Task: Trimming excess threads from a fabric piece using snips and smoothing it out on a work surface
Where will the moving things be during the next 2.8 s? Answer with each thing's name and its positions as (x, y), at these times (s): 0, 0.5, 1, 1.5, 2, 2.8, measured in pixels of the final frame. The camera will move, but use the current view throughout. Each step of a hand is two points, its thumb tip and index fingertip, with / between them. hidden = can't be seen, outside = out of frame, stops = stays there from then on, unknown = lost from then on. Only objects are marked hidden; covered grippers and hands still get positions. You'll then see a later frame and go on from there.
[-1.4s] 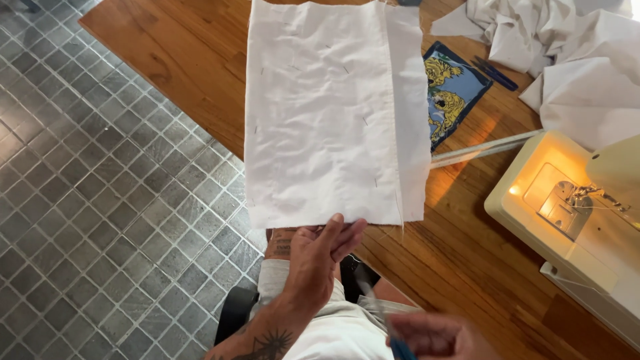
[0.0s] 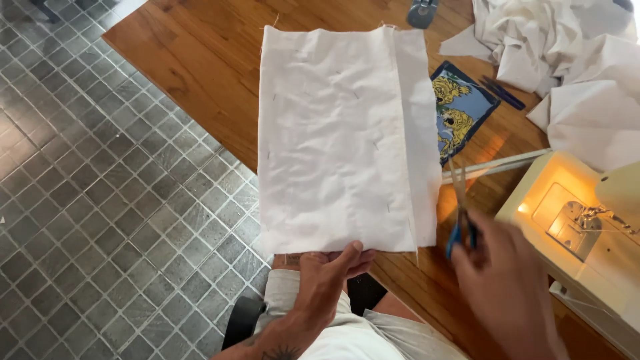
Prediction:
white pinned fabric piece: (346, 141) (341, 148) (340, 147) (338, 153) (339, 131) (355, 99)
blue-handled scissors: (461, 212) (462, 113) stops
left hand: (361, 243)/(370, 247) (313, 248)/(319, 254) (278, 239)/(275, 235) (283, 250)/(280, 244) (271, 189)/(252, 161) (334, 115)/(327, 70)
right hand: (460, 246)/(470, 213) (461, 138)/(464, 138) (414, 150)/(419, 156) (284, 122)/(295, 89) (302, 138)/(324, 95) (349, 204)/(351, 172)

